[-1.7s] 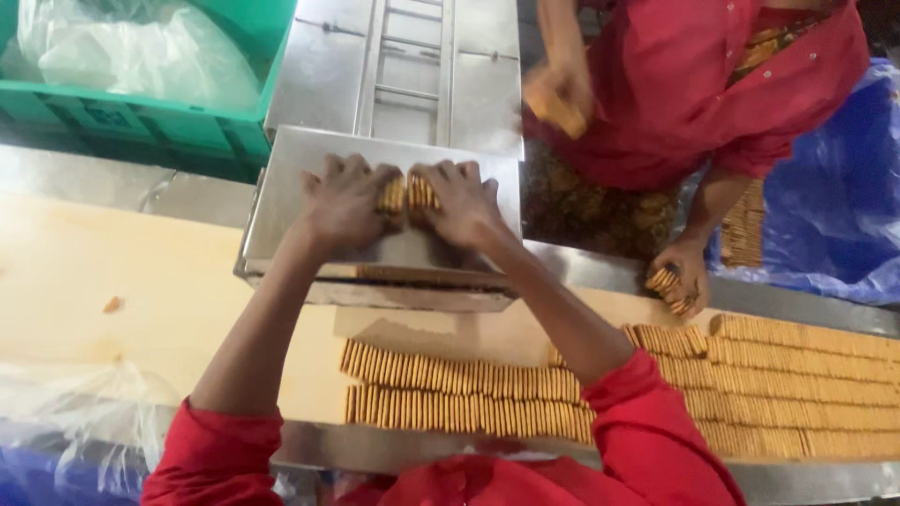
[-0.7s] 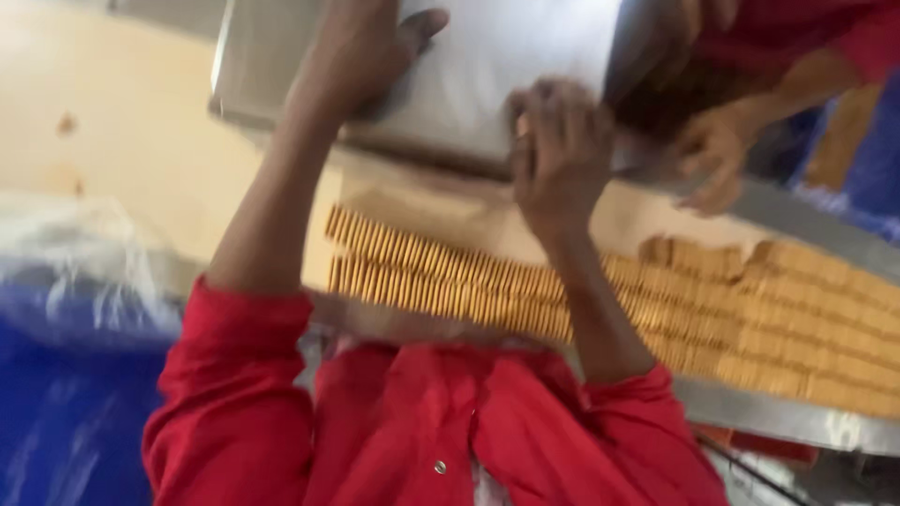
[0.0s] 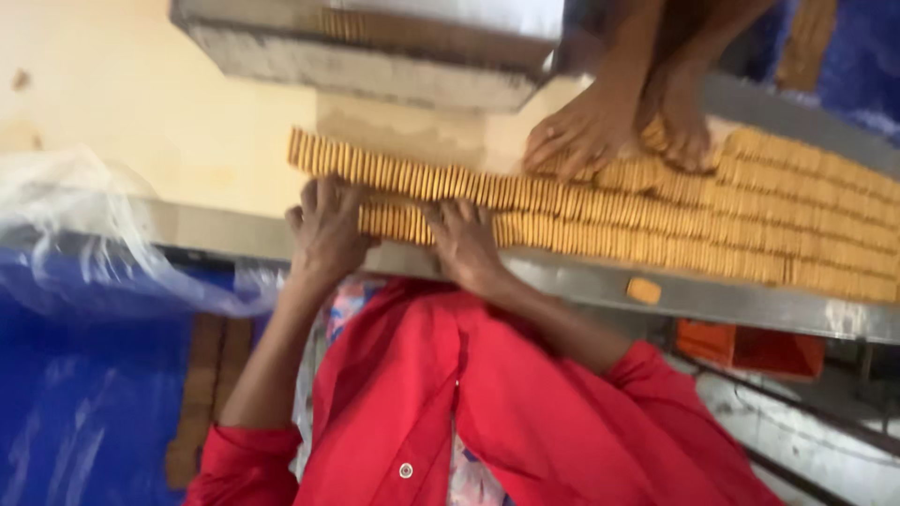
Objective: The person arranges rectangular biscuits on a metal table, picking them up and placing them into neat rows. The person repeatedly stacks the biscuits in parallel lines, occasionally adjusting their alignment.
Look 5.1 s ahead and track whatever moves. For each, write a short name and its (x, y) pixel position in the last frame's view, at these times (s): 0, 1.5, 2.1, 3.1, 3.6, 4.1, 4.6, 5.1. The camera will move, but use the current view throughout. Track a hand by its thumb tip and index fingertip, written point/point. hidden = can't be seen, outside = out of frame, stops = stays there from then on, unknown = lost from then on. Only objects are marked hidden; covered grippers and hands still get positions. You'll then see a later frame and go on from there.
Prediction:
stack of biscuits: (394, 221) outside hidden hidden hidden hidden hidden hidden
stack of biscuits: (359, 166) (359, 166) (293, 154) outside outside hidden hidden hidden
stack of biscuits: hidden (445, 196) (445, 196) (445, 196) (445, 196) (445, 196) (419, 209) (439, 89)
left hand: (375, 242)/(363, 190) outside (279, 188)/(237, 139) outside outside unknown
right hand: (436, 246)/(427, 204) (463, 101)/(461, 63) (358, 167)/(338, 118) outside outside (519, 96)/(533, 59) (456, 242)/(455, 199) (465, 145)/(469, 68)

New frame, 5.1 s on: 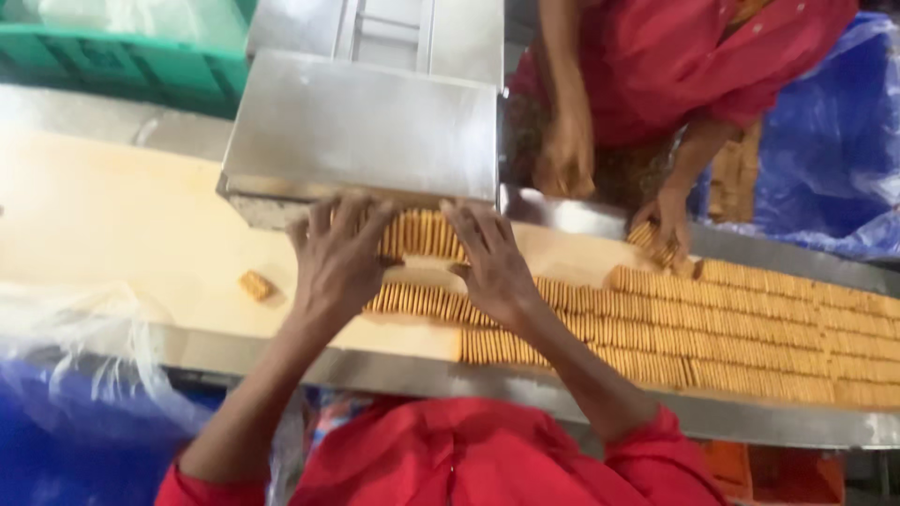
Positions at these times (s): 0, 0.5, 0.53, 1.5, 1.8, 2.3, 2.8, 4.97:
stack of biscuits: (419, 233) (328, 50) (331, 45) hidden hidden hidden hidden hidden
stack of biscuits: (415, 299) (415, 299) (415, 299) (373, 280) (337, 266) (338, 249) (348, 120) hidden
left hand: (394, 270)/(393, 223) (340, 87)/(325, 31) (341, 81)/(326, 26) (306, 227)/(277, 201) (314, 294)/(274, 250) (335, 271)/(321, 230) (357, 146)/(348, 94) (362, 266)/(351, 232)
right hand: (445, 275)/(443, 216) (380, 48)/(384, 12) (376, 46)/(381, 14) (418, 308)/(417, 270) (388, 280)/(374, 242) (346, 277)/(341, 227) (411, 143)/(403, 94) (487, 182)/(492, 178)

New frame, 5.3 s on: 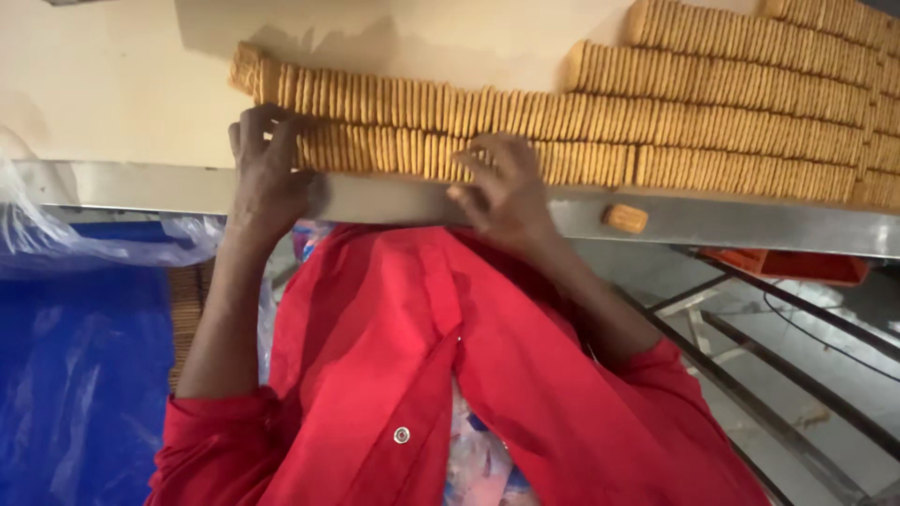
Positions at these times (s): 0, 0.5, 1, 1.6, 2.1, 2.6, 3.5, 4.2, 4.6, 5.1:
stack of biscuits: (380, 150) (385, 161) (388, 177) outside outside hidden hidden hidden hidden hidden
stack of biscuits: (352, 96) (352, 96) (352, 96) (352, 96) (352, 96) (352, 96) (312, 88) (299, 37) outside outside
left hand: (311, 179)/(313, 123) (335, 191)/(340, 131) (385, 200)/(376, 143) outside outside unknown
right hand: (455, 187)/(461, 153) (441, 180)/(428, 150) (414, 200)/(400, 145) outside outside (438, 106)/(446, 46) (386, 109)/(365, 43) (340, 78)/outside outside outside

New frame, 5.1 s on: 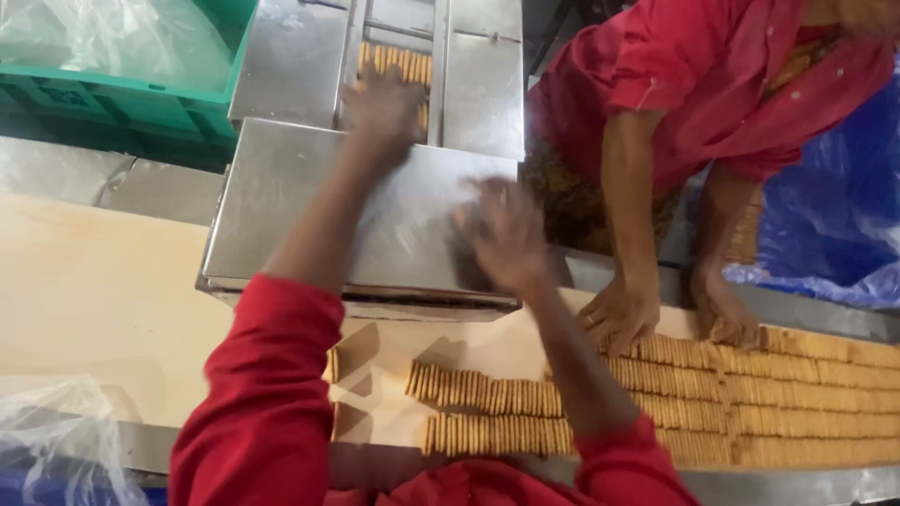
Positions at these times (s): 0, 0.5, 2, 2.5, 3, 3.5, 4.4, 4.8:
stack of biscuits: (485, 434) (485, 434) (441, 431) (424, 211) (413, 94) hidden hidden hidden
stack of biscuits: (471, 391) (471, 391) (471, 391) (471, 391) (471, 391) (471, 391) (388, 375) (356, 382)
right hand: (463, 203)/(473, 171) (511, 263)/(518, 244) (462, 430)/(444, 384) (454, 228)/(449, 172) (428, 85)/(441, 29) (513, 299)/(519, 261) (447, 393)/(437, 353) (397, 396)/(385, 351)

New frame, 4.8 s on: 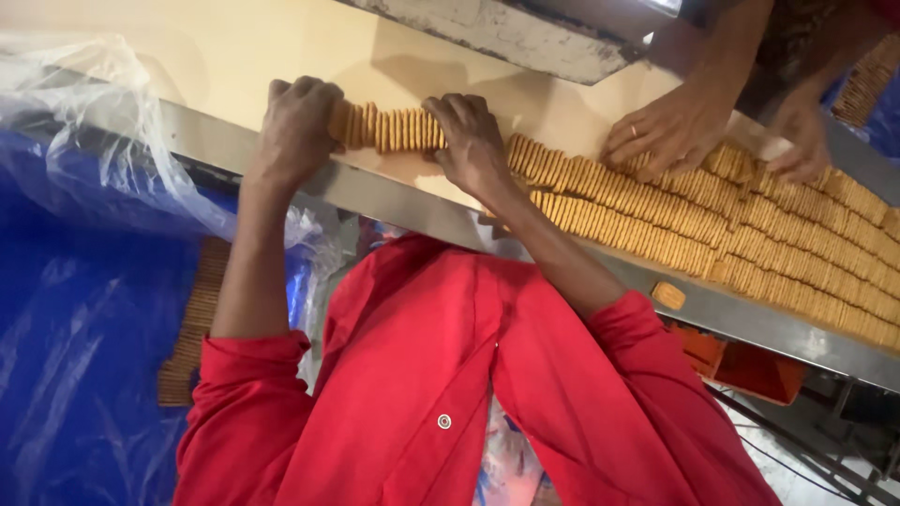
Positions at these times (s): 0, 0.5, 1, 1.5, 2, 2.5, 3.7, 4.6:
stack of biscuits: (391, 129) (407, 129) (501, 0) outside outside hidden hidden hidden
stack of biscuits: hidden (560, 193) (560, 193) (560, 193) (560, 193) (560, 193) (482, 193) outside
left hand: (342, 149)/(340, 92) (395, 158)/(390, 105) (454, 50)/outside outside outside outside (426, 204)/(442, 154) outside
right hand: (430, 158)/(429, 102) (416, 158)/(418, 104) (481, 72)/outside outside outside (618, 15)/outside (533, 216)/(526, 181) outside

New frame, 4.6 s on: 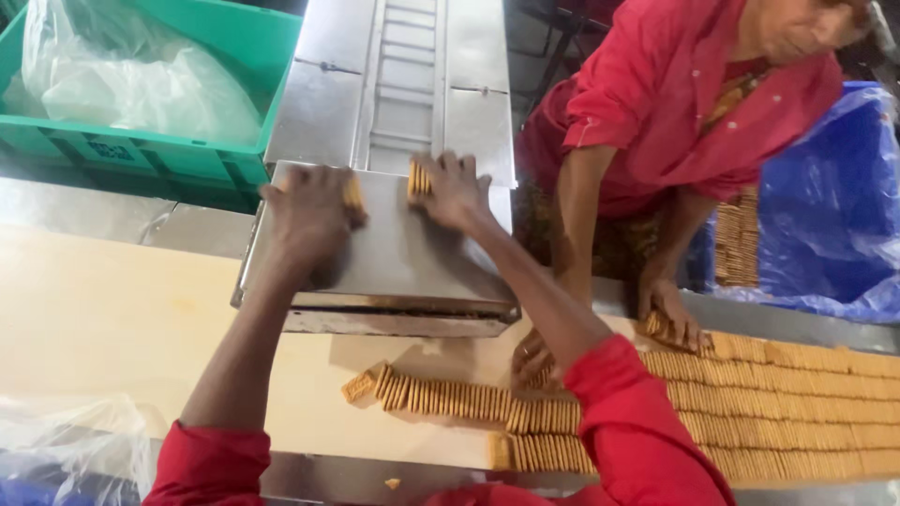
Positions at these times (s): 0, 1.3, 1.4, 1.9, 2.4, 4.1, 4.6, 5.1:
stack of biscuits: (439, 396) (439, 396) (439, 396) (383, 418) (378, 423) hidden hidden hidden
stack of biscuits: hidden hidden hidden hidden (508, 497) (508, 497) (465, 490) (465, 492)
right hand: (408, 203)/(411, 160) (464, 343)/(465, 312) (481, 381)/(482, 355) (445, 451)/(437, 400) (411, 444)/(398, 395) (469, 335)/(466, 303) (548, 462)/(547, 432) outside/(510, 476)

